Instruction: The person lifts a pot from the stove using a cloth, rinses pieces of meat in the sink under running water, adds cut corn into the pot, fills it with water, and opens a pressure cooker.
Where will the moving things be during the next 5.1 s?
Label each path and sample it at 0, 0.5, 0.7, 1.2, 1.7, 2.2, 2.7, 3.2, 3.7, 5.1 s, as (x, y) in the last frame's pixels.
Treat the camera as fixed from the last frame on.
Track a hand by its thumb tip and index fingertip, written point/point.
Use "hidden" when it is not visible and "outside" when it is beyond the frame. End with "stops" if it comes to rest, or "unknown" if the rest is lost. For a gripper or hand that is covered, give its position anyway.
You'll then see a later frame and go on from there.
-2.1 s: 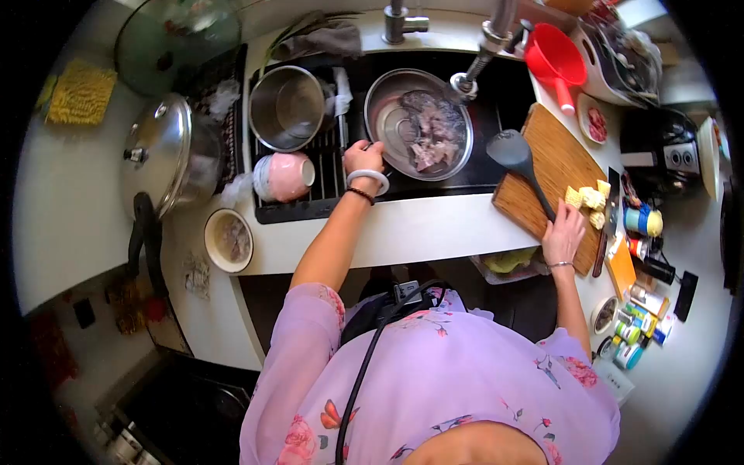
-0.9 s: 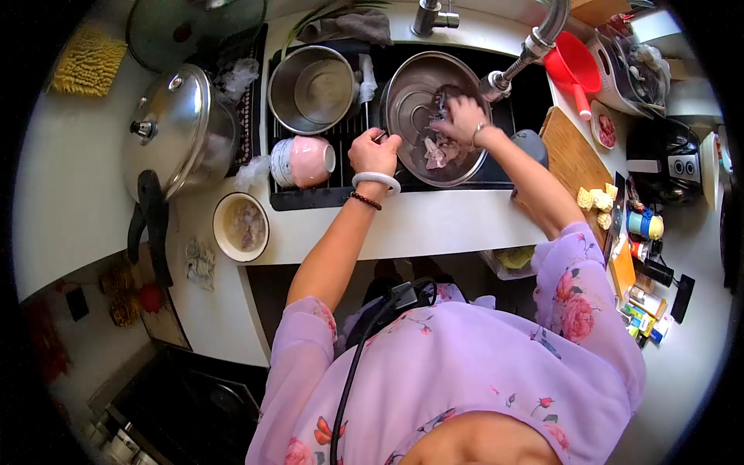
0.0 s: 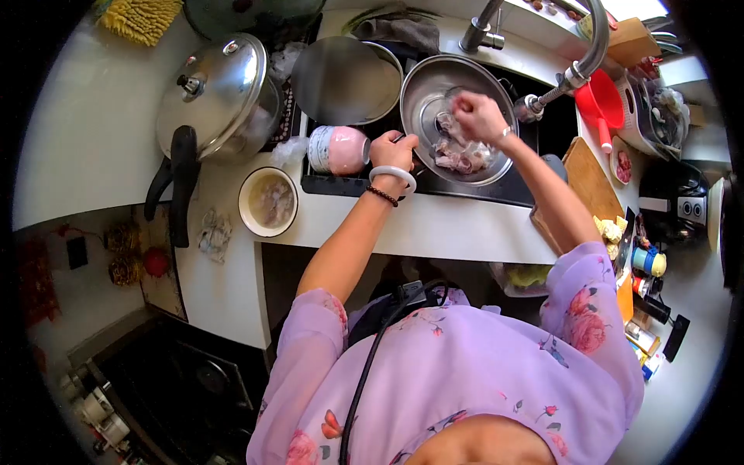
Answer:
shallow steel pan: (458, 120) (460, 121) (460, 118) (461, 116) (461, 122) (492, 101) (498, 157) (504, 150) (506, 165) (506, 165)
deep steel pot: (356, 84) (356, 84) (356, 84) (356, 84) (356, 84) (356, 84) (356, 84) (356, 84) (352, 85) (489, 117)
handful of meat pieces: (460, 107) (350, 90) (350, 90) (350, 90) (350, 90) (350, 90) (350, 90) (350, 90) (350, 90) hidden
handful of meat pieces: (463, 155) (463, 155) (455, 158) (453, 133) (354, 100) (354, 100) (354, 100) (354, 100) (354, 100) hidden
single meat chunk: hidden hidden hidden hidden (411, 72) (443, 89) (473, 108) (460, 100) (442, 73) hidden
left hand: (413, 140)/(407, 138) (417, 137)/(407, 134) (416, 134)/(408, 136) (418, 132)/(410, 132) (423, 135)/(415, 136) (469, 130)/(464, 124) (474, 162)/(472, 162) (472, 161)/(459, 151) (330, 97)/(314, 101) (464, 100)/(454, 107)
right hand: (456, 112)/(455, 109) (436, 93)/(439, 83) (449, 152)/(448, 132) (455, 142)/(456, 126) (465, 114)/(470, 104) (554, 174)/(549, 169) (528, 141)/(522, 138) (452, 108)/(452, 106) (432, 79)/(440, 68) (526, 102)/(527, 103)

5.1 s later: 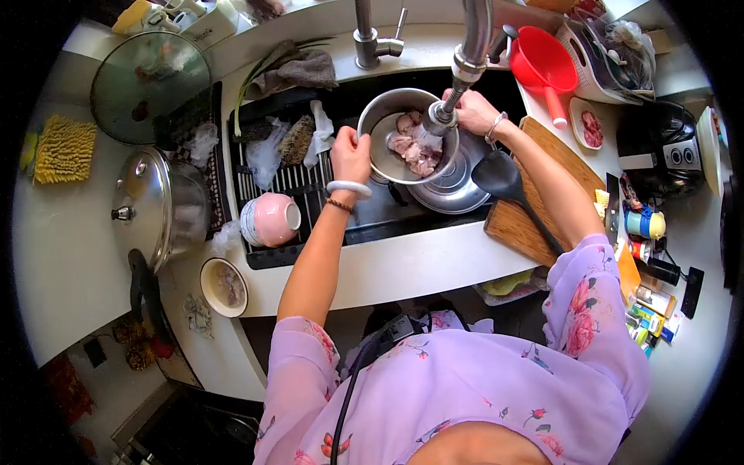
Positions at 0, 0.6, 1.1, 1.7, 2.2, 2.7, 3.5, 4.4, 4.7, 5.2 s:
deep steel pot: (408, 136) (437, 135) (426, 127) (420, 127) (414, 137) (404, 172) (367, 139) (342, 110) (348, 110) (368, 119)
left hand: (366, 134)/(358, 145) (398, 132)/(389, 144) (387, 130)/(382, 134) (366, 102)/(368, 97) (410, 51)/(395, 42) (365, 106)/(361, 106) (333, 150)/(321, 135) (363, 132)/(305, 126) (377, 132)/(333, 120) (369, 145)/(341, 125)
right hand: (442, 106)/(446, 105) (472, 108)/(476, 108) (465, 109)/(469, 110) (465, 127)/(468, 127) (458, 143)/(464, 149) (444, 179)/(452, 186) (374, 145)/(377, 142) (311, 133)/(321, 128) (299, 142)/(332, 130) (335, 144)/(341, 142)

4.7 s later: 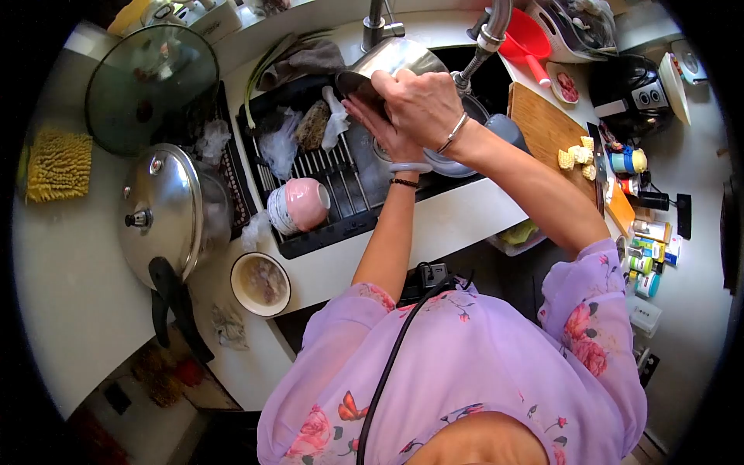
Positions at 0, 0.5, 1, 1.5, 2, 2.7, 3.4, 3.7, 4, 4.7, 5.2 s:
deep steel pot: (392, 79) (415, 85) (420, 139) (480, 164) (487, 166) (548, 151) (515, 148) (503, 159) (476, 151) (423, 110) (440, 107)
handful of three corn pieces: (582, 152) (582, 152) (582, 152) (582, 152) (573, 149) (561, 101) (415, 166) (415, 166) (415, 166) hidden hidden
handful of two corn pieces: (566, 159) (566, 159) (566, 159) (566, 159) (566, 159) (566, 159) (565, 162) (557, 148) (485, 149) hidden hidden
left hand: (404, 102)/(358, 97) (405, 110)/(373, 97) (359, 134)/(351, 127) (448, 170)/(443, 178) (464, 183)/(462, 191) (530, 157)/(528, 162) (493, 161)/(493, 164) (476, 177)/(474, 187) (443, 171)/(440, 181) (393, 123)/(387, 129) (408, 114)/(403, 120)
right hand: (366, 101)/(393, 90) (396, 102)/(400, 101) (462, 154)/(467, 161) (533, 159)/(532, 163) (584, 160)/(587, 140) (606, 139)/(597, 118) (583, 176)/(576, 156) (568, 163)/(561, 143) (539, 144)/(525, 116) (408, 19)/(392, 7) (457, 70)/(462, 78)

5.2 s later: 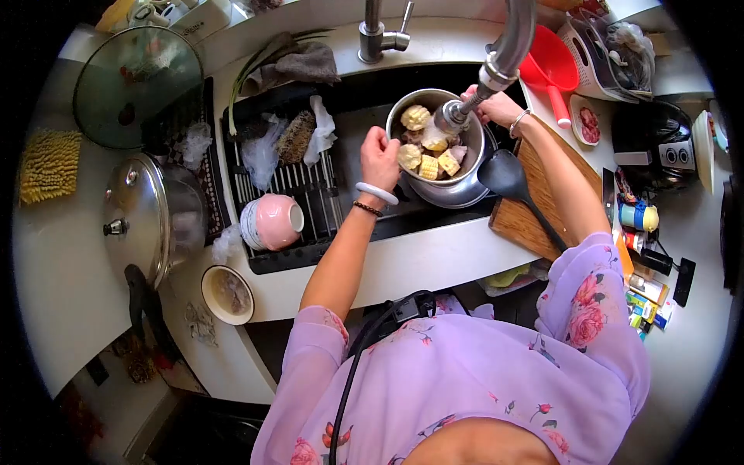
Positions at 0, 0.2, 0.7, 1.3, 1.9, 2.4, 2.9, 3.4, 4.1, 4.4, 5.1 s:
deep steel pot: (435, 137) (439, 140) (438, 137) (440, 131) (435, 137) (430, 138) (434, 146) (446, 144) (410, 152) (382, 178) (374, 154)
left hand: (395, 141)/(388, 148) (397, 141)/(389, 148) (365, 155)/(364, 151) (400, 151)/(398, 153) (406, 155)/(397, 158) (391, 154)/(382, 160) (391, 149)/(386, 159) (404, 143)/(400, 153) (352, 163)/(355, 166) (325, 181)/(325, 179) (400, 149)/(343, 121)
right hand: (463, 95)/(467, 105) (466, 117)/(477, 115) (472, 115)/(472, 113) (474, 116)/(478, 113) (463, 120)/(469, 118) (461, 128)/(470, 128) (472, 133)/(470, 130) (481, 145)/(475, 136) (449, 158)/(449, 158) (429, 164)/(439, 165) (384, 140)/(390, 135)

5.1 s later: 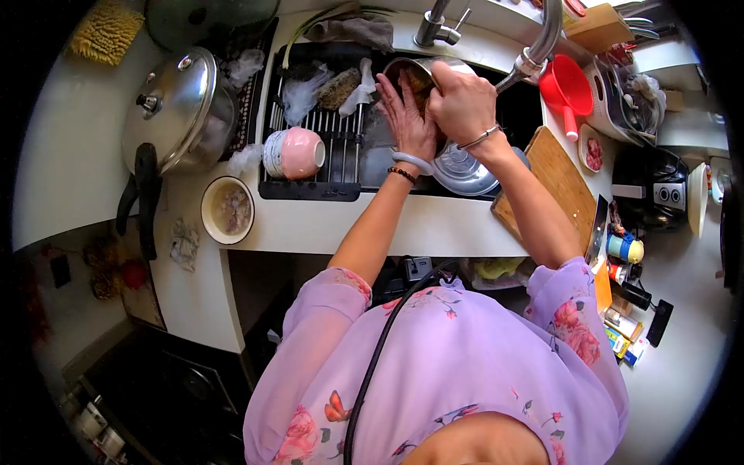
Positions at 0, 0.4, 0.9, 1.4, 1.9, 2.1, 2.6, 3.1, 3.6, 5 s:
deep steel pot: (425, 93) (426, 81) (427, 97) (454, 121) (467, 107) (468, 110) (469, 119) (464, 122) (466, 120) (464, 116)
right hand: (437, 84)/(442, 82) (400, 83)/(416, 84) (415, 98)/(421, 96) (484, 136)/(487, 132) (494, 124)/(499, 120) (496, 126)/(501, 124) (499, 123)/(499, 126) stops

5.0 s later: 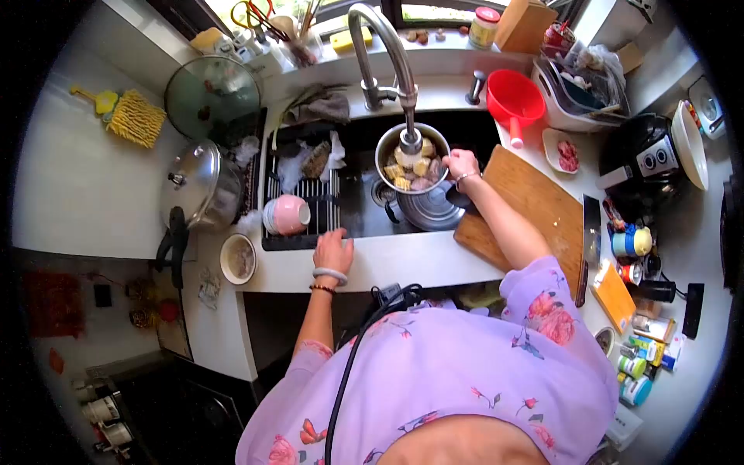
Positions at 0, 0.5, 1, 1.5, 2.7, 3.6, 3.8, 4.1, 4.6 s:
deep steel pot: (413, 159) (408, 165) (405, 170) (403, 166) (404, 166) (402, 163) (405, 165) (397, 171) (354, 179)
left hand: (350, 241)/(344, 233) (367, 184)/(365, 181) (379, 176)/(374, 176) (377, 175)/(374, 176) (378, 175)/(380, 171) (376, 174)/(373, 179) (378, 175)/(375, 181) (370, 182)/(369, 185) (327, 201)/(327, 197)
right hand: (444, 161)/(447, 165) (439, 169)/(438, 169) (435, 172)/(434, 172) (435, 171)/(434, 171) (445, 151)/(445, 158) (394, 89)/(392, 83) (391, 84)/(390, 80) (396, 88)/(393, 90) (451, 144)/(444, 141)

